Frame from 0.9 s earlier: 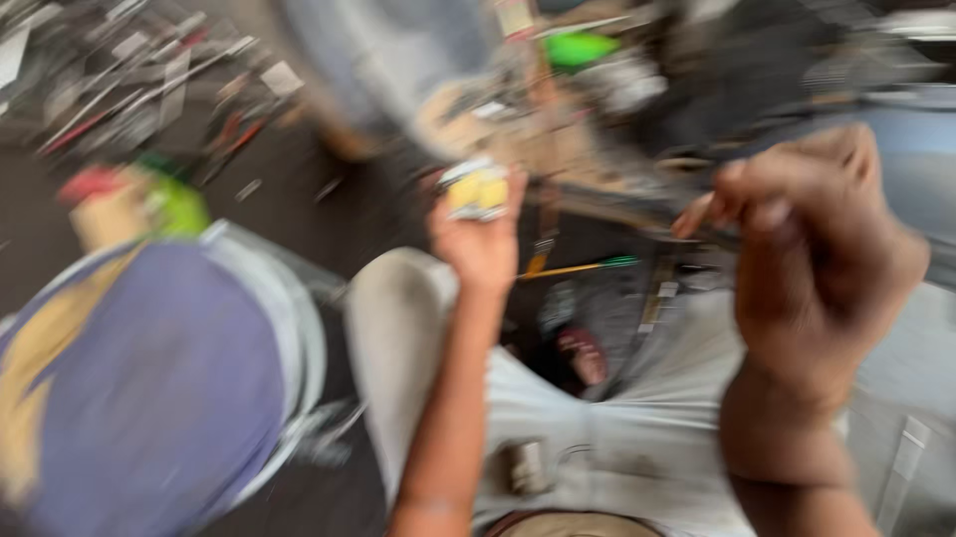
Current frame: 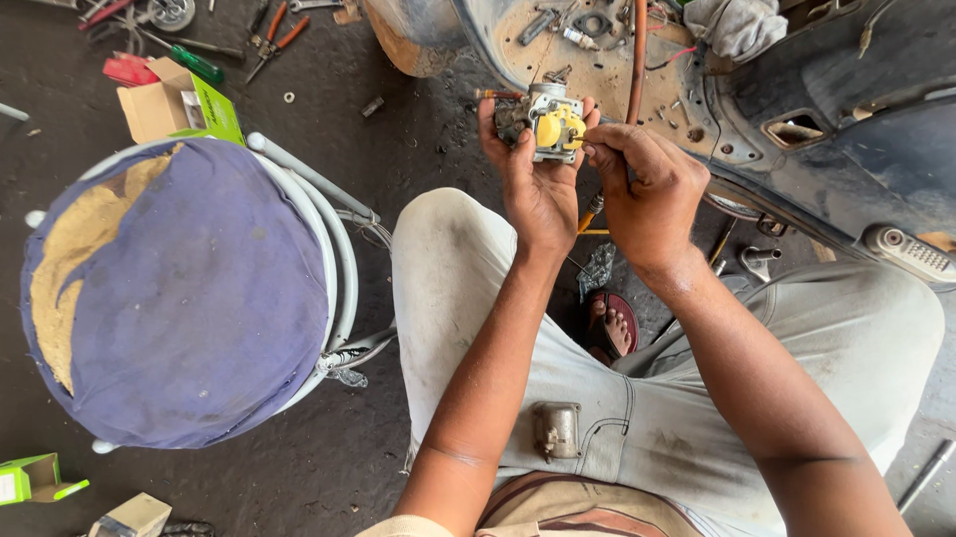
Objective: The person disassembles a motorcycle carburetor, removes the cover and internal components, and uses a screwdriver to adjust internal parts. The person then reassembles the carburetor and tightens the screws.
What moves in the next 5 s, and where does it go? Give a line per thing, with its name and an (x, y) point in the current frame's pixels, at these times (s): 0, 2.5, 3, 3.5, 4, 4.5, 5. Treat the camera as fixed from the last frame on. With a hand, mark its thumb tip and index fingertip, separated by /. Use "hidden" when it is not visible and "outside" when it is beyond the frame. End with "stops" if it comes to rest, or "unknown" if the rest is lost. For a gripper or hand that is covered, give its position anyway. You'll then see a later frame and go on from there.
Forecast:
metal carburetor with yellow float: (550, 125) hidden hidden hidden (475, 137) (492, 134) (462, 130)
long yellow screwdriver with green handle: (595, 233) hidden hidden hidden (700, 163) (705, 163) (712, 178)

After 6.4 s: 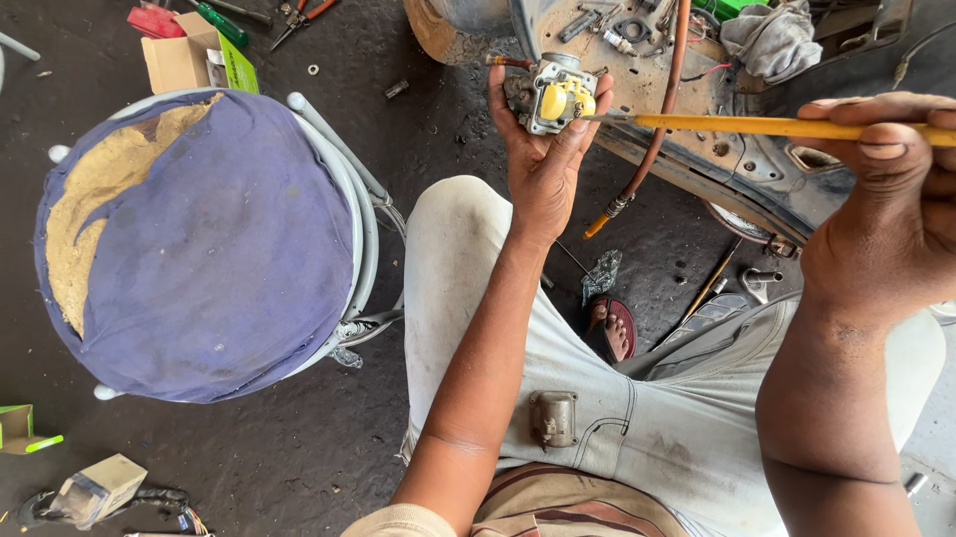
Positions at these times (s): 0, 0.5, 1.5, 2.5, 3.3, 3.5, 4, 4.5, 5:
metal carburetor with yellow float: (560, 97) (559, 98) (556, 95) (555, 93) (556, 92) (565, 91) (581, 98) (574, 102) (573, 106)
long yellow screwdriver with green handle: (822, 130) (811, 126) (791, 119) (790, 112) outside (906, 84) (832, 92) stops
left hand: (578, 124)/(502, 66) (579, 124)/(501, 66) (579, 125)/(498, 65) (573, 124)/(493, 67) (572, 116)/(502, 55) (573, 116)/(506, 59) (600, 122)/(530, 70) (585, 122)/(521, 71) (578, 126)/(516, 72)
right hand: (880, 137)/(875, 131) (871, 142)/(858, 124) (881, 142)/(836, 135) (876, 127)/(827, 128) (817, 80)/(842, 53) (807, 72)/(851, 60) (833, 72)/(861, 64) (795, 76)/(826, 77) (764, 75)/(798, 82)

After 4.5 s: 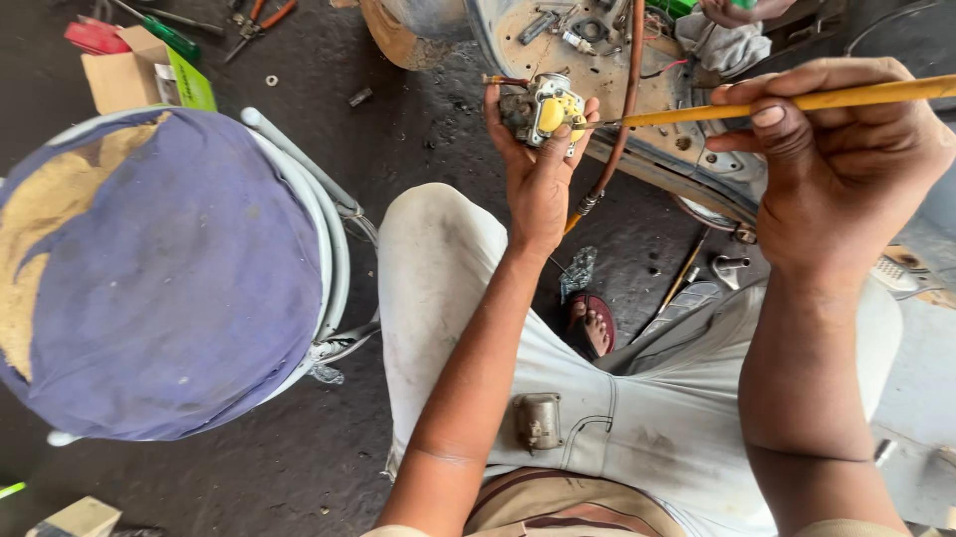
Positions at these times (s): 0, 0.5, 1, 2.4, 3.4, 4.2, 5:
metal carburetor with yellow float: (550, 112) (549, 116) (542, 117) (532, 116) (530, 113) stops
long yellow screwdriver with green handle: (799, 103) (794, 103) (794, 103) (751, 103) (754, 105) (780, 71) (770, 62)
left hand: (562, 132)/(495, 84) (555, 136)/(490, 84) (551, 138)/(486, 87) (543, 136)/(476, 86) (543, 129)/(479, 79) (534, 121)/(476, 79) (536, 122)/(483, 75)
right hand: (764, 87)/(792, 86) (734, 87)/(766, 92) (699, 87)/(730, 82) (690, 106)/(699, 101) (672, 112)/(680, 100) (649, 84)/(646, 77) (640, 90)/(662, 77)

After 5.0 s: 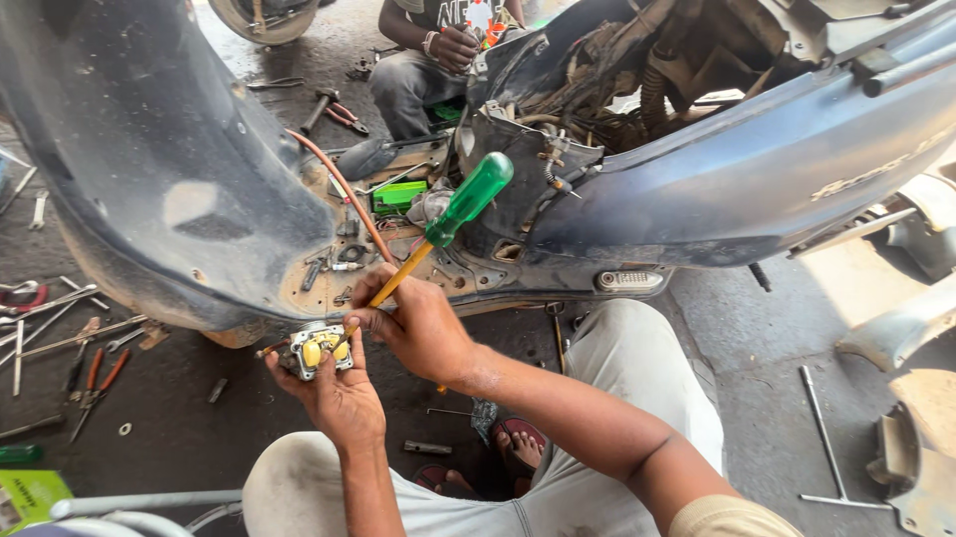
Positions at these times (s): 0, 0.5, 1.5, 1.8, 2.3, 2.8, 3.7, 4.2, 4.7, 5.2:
metal carburetor with yellow float: (320, 349) (316, 353) (316, 344) (289, 351) (285, 351) (304, 355) (309, 369) (316, 364) (322, 363) (329, 363)
long yellow screwdriver with green handle: (418, 257) (397, 252) (418, 251) (437, 250) (458, 387) (499, 497) (501, 419) (491, 412) (504, 404) (507, 410)
left hand: (329, 356)/(272, 348) (325, 360)/(273, 354) (321, 353)/(265, 345) (295, 356)/(240, 353) (289, 358)/(236, 355) (307, 368)/(255, 350) (331, 382)/(247, 361) (343, 381)/(257, 360) (348, 376)/(263, 359) (353, 378)/(274, 354)
right hand: (350, 318)/(362, 300) (357, 327)/(342, 317) (349, 309)/(360, 301) (371, 282)/(372, 277) (473, 417)/(476, 429) outside (584, 454)/(582, 422) (585, 445)/(574, 412) (593, 438)/(584, 405) (592, 445)/(587, 414)

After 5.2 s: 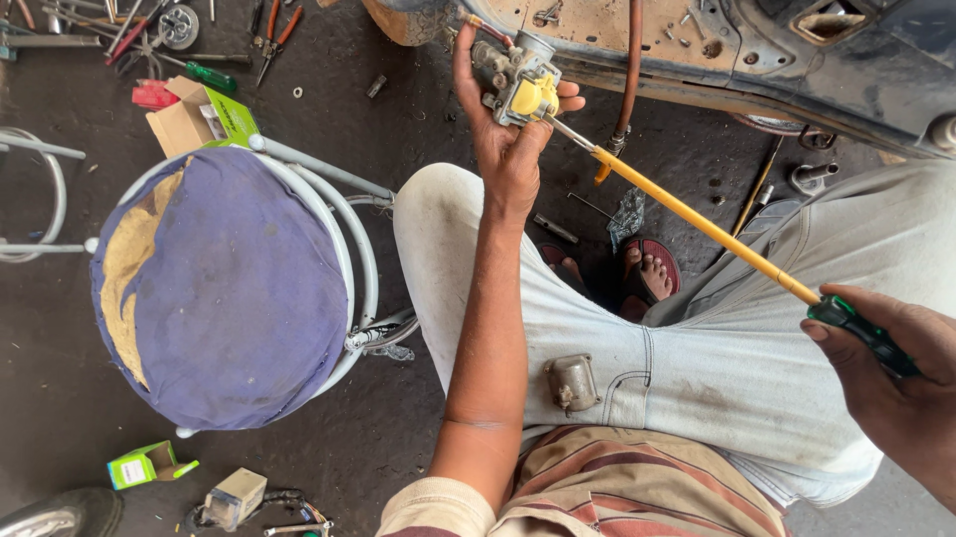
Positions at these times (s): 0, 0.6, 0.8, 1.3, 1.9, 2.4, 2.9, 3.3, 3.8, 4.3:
metal carburetor with yellow float: (523, 84) (520, 88) (509, 91) (481, 102) (475, 110) (475, 106) (399, 100) (438, 83) (465, 82) (484, 76)
long yellow screwdriver with green handle: (727, 242) (713, 244) (695, 248) (652, 251) (637, 256) (634, 246) (587, 173) (541, 189) stops
left hand: (542, 116)/(464, 43) (496, 112)/(473, 37) (476, 90)/(449, 39) (441, 95)/(433, 49) (435, 109)/(430, 64) (431, 100)/(416, 61) (351, 96)/(331, 64) (392, 68)/(368, 34) (426, 59)/(401, 20) (451, 50)/(426, 8)
right hand: (811, 330)/(829, 294) (787, 323)/(800, 294) (769, 325)/(788, 293) (728, 334)/(737, 287) (720, 338)/(724, 297) (712, 318)/(715, 287) (617, 191)/(616, 188) (604, 185)/(597, 173) (589, 191)/(582, 182) (582, 184)/(574, 173)

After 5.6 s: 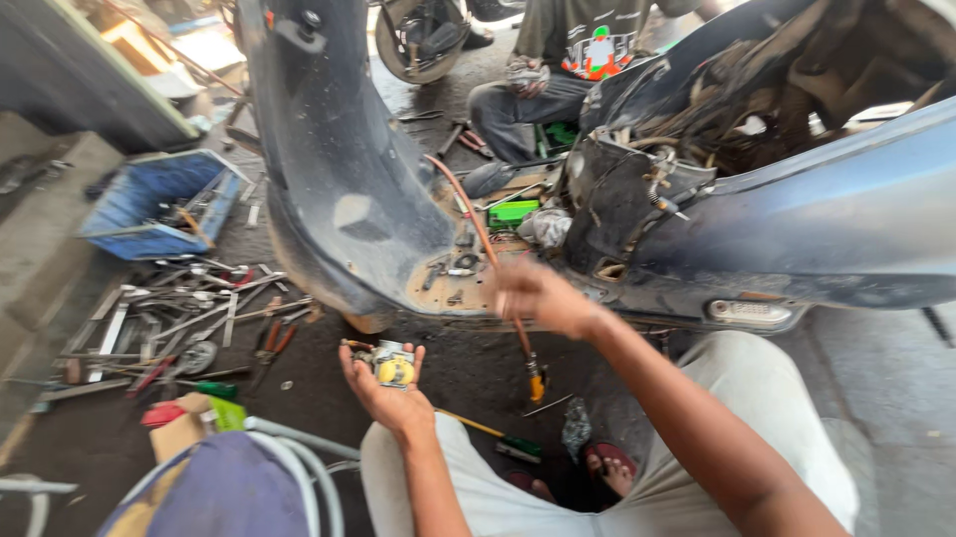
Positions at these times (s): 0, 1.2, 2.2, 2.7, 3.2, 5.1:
metal carburetor with yellow float: (391, 365) (402, 365) (426, 362) (437, 358) (432, 358) hidden
left hand: (356, 364)/(343, 343) (368, 361)/(354, 341) (385, 362)/(388, 335) (398, 362)/(392, 335) (399, 362)/(383, 345) (437, 329)/(460, 309)
right hand: (499, 307)/(486, 278) (553, 313)/(542, 284) (477, 372)/(467, 352) (455, 376)/(448, 360) (454, 376)/(450, 361) outside/(544, 536)

